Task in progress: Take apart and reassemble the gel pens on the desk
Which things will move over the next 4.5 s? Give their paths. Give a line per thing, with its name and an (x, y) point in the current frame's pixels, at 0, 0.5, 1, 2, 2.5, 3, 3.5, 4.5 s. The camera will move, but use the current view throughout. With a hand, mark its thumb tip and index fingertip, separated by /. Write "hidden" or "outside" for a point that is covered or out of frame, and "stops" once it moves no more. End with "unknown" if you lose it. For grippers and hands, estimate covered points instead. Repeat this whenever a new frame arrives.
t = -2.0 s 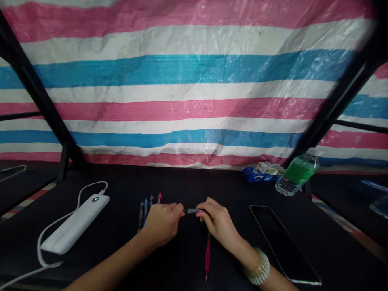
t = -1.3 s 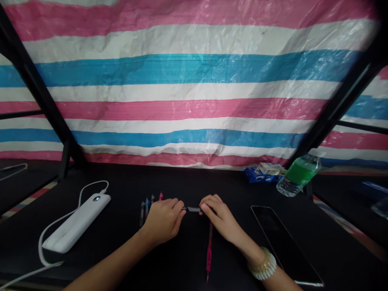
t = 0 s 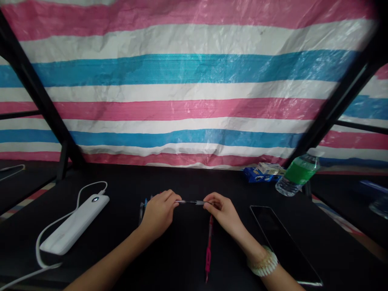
left hand: (176, 201)/(181, 202) (170, 196)/(178, 195) (171, 197)/(178, 194) (179, 203)/(184, 201) (180, 202)/(182, 201) (181, 200)/(178, 197) (183, 202)/(177, 194) (182, 200)/(173, 198)
right hand: (204, 204)/(204, 203) (214, 198)/(213, 199) (213, 198)/(213, 197) (204, 202)/(206, 200) (204, 202)/(204, 202) (208, 204)/(206, 211) (207, 202)/(206, 214) (203, 206)/(206, 216)

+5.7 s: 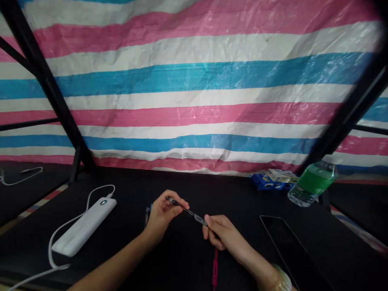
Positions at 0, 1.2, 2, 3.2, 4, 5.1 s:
black gel pen with grey grip: (190, 213) (176, 219) (169, 213) (168, 204) stops
pink gel pen: (215, 267) (215, 267) (215, 267) (214, 259) (201, 227) (197, 215)
left hand: (184, 206)/(178, 199) (178, 196)/(172, 187) (172, 191)/(168, 184) (217, 271)/(219, 271) (199, 227)/(193, 225) (186, 215)/(194, 207)
right hand: (204, 212)/(206, 238) (216, 203)/(208, 209) (215, 203)/(211, 207) (229, 196)/(225, 197) (208, 228)/(204, 238) (207, 210)/(205, 223)

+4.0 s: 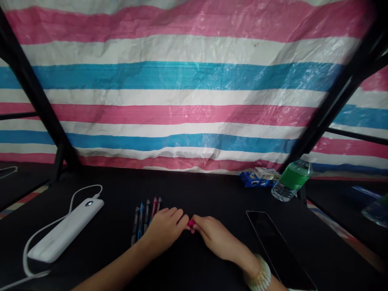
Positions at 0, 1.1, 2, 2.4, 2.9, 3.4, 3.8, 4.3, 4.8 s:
pink gel pen: (190, 224) (187, 212) (188, 217) (188, 213) (186, 213) (187, 215) (189, 208) (197, 203) (194, 206)
left hand: (189, 224)/(184, 223) (177, 212)/(185, 204) (181, 217)/(186, 213) (179, 214)/(184, 211) (179, 214)/(184, 210) (180, 218)/(186, 211) (170, 207)/(176, 207) (167, 204)/(173, 203) (168, 207)/(174, 205)
right hand: (197, 225)/(194, 235) (197, 207)/(195, 220) (196, 214)/(196, 228) (193, 216)/(191, 214) (193, 211)/(195, 216) (194, 210)/(197, 217) (203, 208)/(204, 208) (213, 204)/(214, 205) (211, 206)/(213, 206)

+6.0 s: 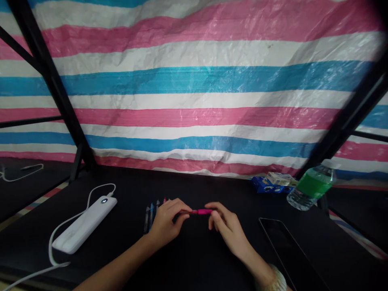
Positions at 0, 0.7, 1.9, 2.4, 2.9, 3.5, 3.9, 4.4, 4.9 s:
pink gel pen: (198, 212) (195, 213) (191, 207) (182, 214) (181, 221) (173, 211) (173, 208) (169, 223) (169, 218)
dark grey gel pen: (147, 221) (147, 221) (147, 221) (147, 221) (147, 221) (147, 221) (147, 221) (147, 221) (133, 255)
blue gel pen: (152, 215) (152, 215) (152, 215) (152, 215) (152, 215) (152, 215) (152, 215) (152, 215) (134, 258)
grey gel pen: (158, 205) (158, 205) (158, 205) (158, 205) (158, 205) (158, 205) (158, 205) (158, 205) (142, 242)
red and blue gel pen: (164, 200) (164, 200) (164, 200) (164, 200) (164, 200) (164, 200) (164, 200) (164, 200) (154, 231)
left hand: (187, 212)/(192, 213) (184, 212)/(190, 211) (183, 204)/(190, 200) (181, 197)/(172, 186) (185, 202)/(177, 191) (176, 190)/(167, 184) (178, 188)/(171, 181) (179, 203)/(176, 194) (162, 238)/(172, 206)
right hand: (209, 211)/(206, 211) (209, 216)/(209, 218) (203, 218)/(206, 241) (199, 220)/(190, 235) (202, 214)/(195, 227) (208, 207)/(203, 217) (210, 204)/(205, 214) (210, 206)/(205, 215) (209, 207)/(204, 217)

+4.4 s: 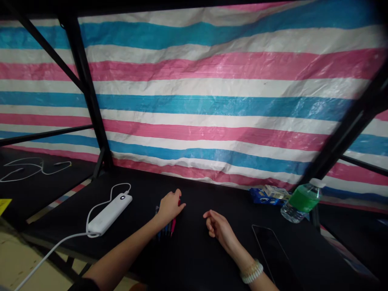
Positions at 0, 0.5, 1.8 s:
black gel pen with grey grip: hidden (171, 220) (201, 237)
pink gel pen: (175, 221) (175, 216) (205, 231)
dark grey gel pen: (155, 230) (155, 235) (187, 252)
blue gel pen: (159, 234) (160, 234) (192, 252)
grey gel pen: (164, 231) (164, 225) (195, 244)
red and blue gel pen: (167, 228) (168, 222) (199, 241)
left hand: (184, 205)/(181, 197) (169, 231)/(178, 207) (197, 260)/(208, 230)
right hand: (210, 209)/(205, 217) (208, 210)/(204, 218) (212, 209)/(211, 211)

